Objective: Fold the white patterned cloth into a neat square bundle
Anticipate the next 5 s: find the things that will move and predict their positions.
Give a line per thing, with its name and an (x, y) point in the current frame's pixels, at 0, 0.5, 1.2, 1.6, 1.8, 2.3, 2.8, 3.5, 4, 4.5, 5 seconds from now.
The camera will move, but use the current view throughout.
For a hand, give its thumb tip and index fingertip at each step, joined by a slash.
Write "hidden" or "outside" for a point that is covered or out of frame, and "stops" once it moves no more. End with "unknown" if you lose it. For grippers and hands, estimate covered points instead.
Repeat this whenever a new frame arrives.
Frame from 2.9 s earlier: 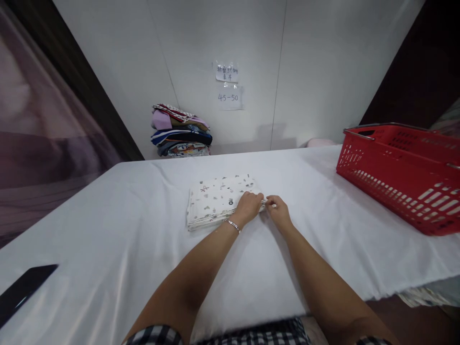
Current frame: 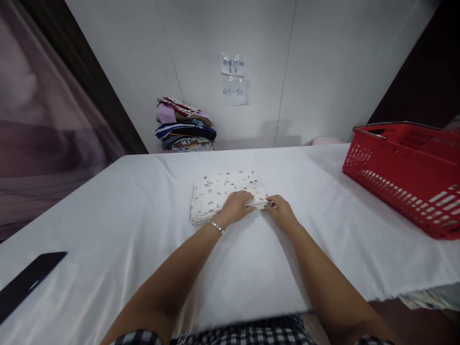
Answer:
left hand: (255, 207)/(255, 199) (232, 216)/(236, 208) (190, 214)/(189, 221) (199, 215)/(194, 220) (195, 217)/(192, 221) (194, 217)/(192, 213) (206, 216)/(211, 206) (216, 214)/(219, 210) (216, 215)/(218, 211) (213, 211)/(217, 212) (213, 210)/(217, 213)
right hand: (268, 206)/(265, 200) (269, 206)/(266, 204) (266, 204)/(265, 203) (265, 205)/(266, 203) (266, 203)/(267, 204) (265, 201)/(267, 202) (263, 204)/(260, 196) (251, 208)/(247, 205) (236, 209)/(231, 209) (237, 209)/(230, 208) (240, 207)/(236, 207)

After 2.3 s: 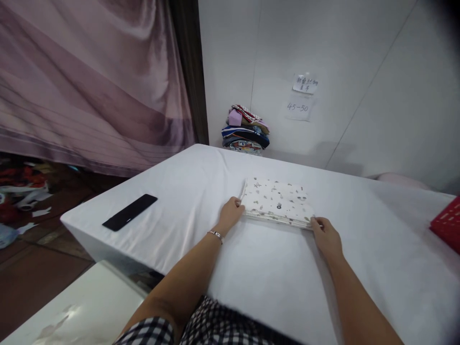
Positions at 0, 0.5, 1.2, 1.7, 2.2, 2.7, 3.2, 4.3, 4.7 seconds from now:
left hand: (241, 206)/(240, 203) (254, 209)/(260, 202) (262, 211)/(264, 209) stops
right hand: (313, 219)/(313, 221) (310, 221)/(308, 212) (297, 220)/(292, 215) (282, 214)/(276, 213) (282, 215)/(275, 211) (286, 214)/(281, 213) (289, 216)/(282, 214) (289, 219)/(281, 213) (292, 215)/(284, 211)

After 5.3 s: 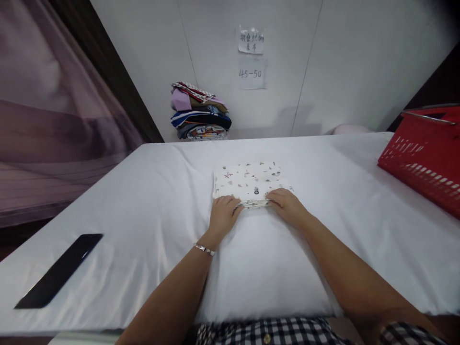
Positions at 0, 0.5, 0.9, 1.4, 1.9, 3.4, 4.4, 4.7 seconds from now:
white patterned cloth: (252, 184) (252, 184) (252, 185) (251, 185) (250, 186) (269, 195) stops
left hand: (242, 206)/(241, 204) (243, 208)/(242, 202) (240, 206)/(241, 203) (236, 206)/(241, 201) (231, 209)/(238, 202) (255, 225)/(246, 214) (221, 193)/(225, 184) (220, 193)/(228, 186)
right hand: (270, 203)/(264, 199) (271, 201)/(264, 198) (271, 201)/(264, 199) (275, 201)/(268, 198) (276, 202)/(267, 199) (306, 185)/(310, 177) (254, 238)/(248, 221) (259, 235)/(247, 221)

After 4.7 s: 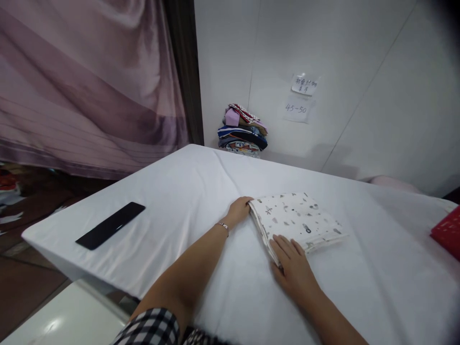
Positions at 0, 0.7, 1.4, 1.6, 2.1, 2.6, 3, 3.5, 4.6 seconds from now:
white patterned cloth: (294, 221) (294, 220) (294, 221) (294, 222) (295, 222) (295, 222) (295, 222) (296, 220) (289, 236)
left hand: (247, 205)/(255, 201) (252, 220)/(259, 218) (253, 220)/(259, 219) (251, 218)/(257, 219) (249, 221)/(253, 222) (251, 220)/(259, 219) (251, 220)/(256, 220) (252, 220)/(259, 220) (254, 239)/(250, 223)
right hand: (277, 261)/(269, 241) (301, 269)/(295, 252) (274, 234)/(270, 232) (275, 234)/(270, 232) (271, 240)/(267, 232) (272, 236)/(268, 230) (271, 238)/(267, 231) (278, 245)/(270, 236) (316, 278)/(305, 276)

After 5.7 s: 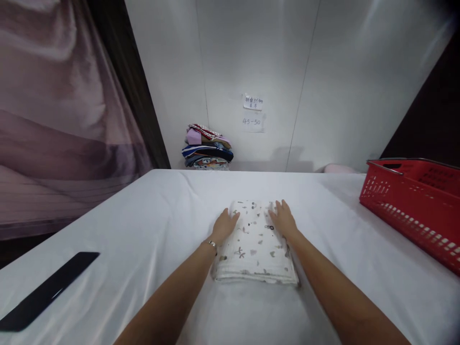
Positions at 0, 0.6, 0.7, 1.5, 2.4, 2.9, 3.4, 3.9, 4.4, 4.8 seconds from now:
white patterned cloth: (254, 240) (241, 218) stops
left hand: (238, 214)/(228, 210) (229, 197)/(223, 193) (235, 202)/(229, 197) (268, 220)/(260, 220) (265, 209)/(260, 212) (259, 203)/(257, 205) (260, 201)/(260, 202) (261, 199)/(256, 200) unknown
right hand: (270, 212)/(275, 203) (263, 203)/(267, 195) (264, 206)/(267, 198) (270, 227)/(265, 218) (266, 227)/(262, 221) stops

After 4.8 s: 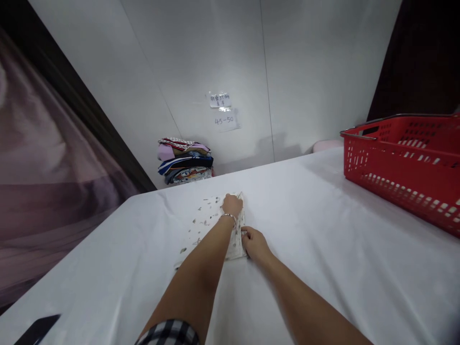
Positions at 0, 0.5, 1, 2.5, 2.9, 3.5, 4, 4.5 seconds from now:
left hand: (239, 201)/(238, 202) (239, 200)/(240, 204) (242, 198)/(239, 195) (241, 190)/(240, 192) (238, 225)/(240, 219) (239, 253)/(239, 248) (236, 257)/(240, 251) (238, 257)/(241, 255)
right hand: (244, 236)/(238, 229) (242, 232)/(238, 226) (242, 234)/(238, 227) (242, 236)/(239, 227) (243, 236)/(240, 226) (246, 240)/(243, 230) (244, 245)/(243, 231) (246, 249)/(242, 231)

